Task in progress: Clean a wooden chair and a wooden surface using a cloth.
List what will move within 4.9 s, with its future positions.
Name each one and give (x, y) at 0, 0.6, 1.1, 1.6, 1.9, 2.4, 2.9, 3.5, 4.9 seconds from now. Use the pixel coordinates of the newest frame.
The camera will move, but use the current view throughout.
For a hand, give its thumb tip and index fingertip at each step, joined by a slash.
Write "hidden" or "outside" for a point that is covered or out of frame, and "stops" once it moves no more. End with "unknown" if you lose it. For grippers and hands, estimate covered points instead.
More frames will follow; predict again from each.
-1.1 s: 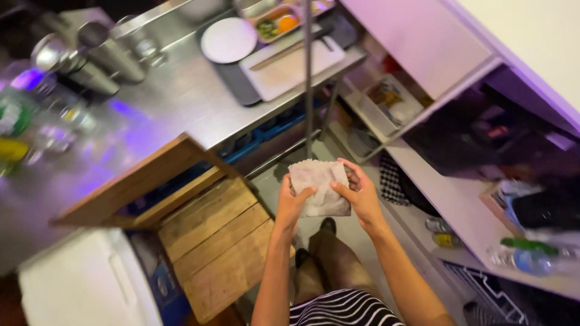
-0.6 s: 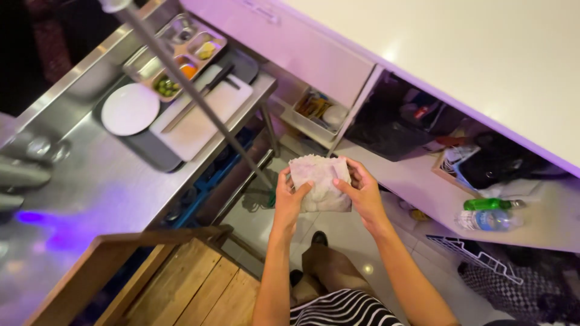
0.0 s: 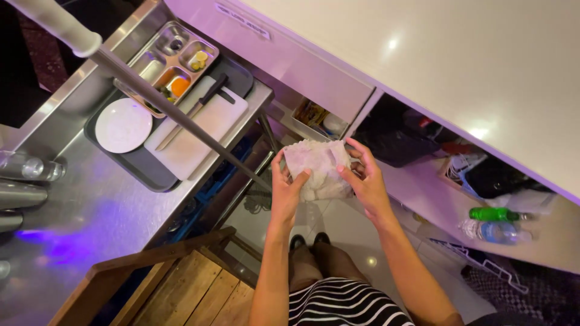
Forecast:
pale pinkish-white cloth: (318, 169) (286, 181) (283, 230) (271, 288) outside outside outside outside outside
left hand: (308, 171)/(286, 149) (278, 182)/(255, 165) (276, 230)/(248, 221) (265, 279)/(242, 274) outside outside outside outside outside
right hand: (337, 169)/(346, 141) (308, 173)/(308, 147) (298, 208)/(286, 186) (282, 265)/(267, 242) (259, 317)/(241, 292) outside outside outside outside

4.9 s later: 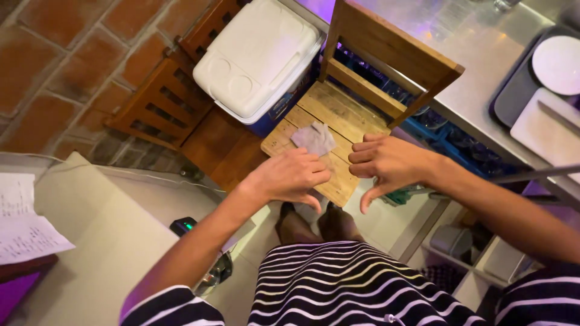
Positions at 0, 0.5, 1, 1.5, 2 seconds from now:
left hand: (318, 211)/(317, 179) (304, 217)/(315, 190) (307, 221)/(322, 192) (312, 225)/(324, 194) (313, 225)/(322, 191)
right hand: (364, 211)/(372, 172) (371, 217)/(377, 180) (373, 229)/(380, 185) (370, 225)/(381, 184) (377, 229)/(387, 184)

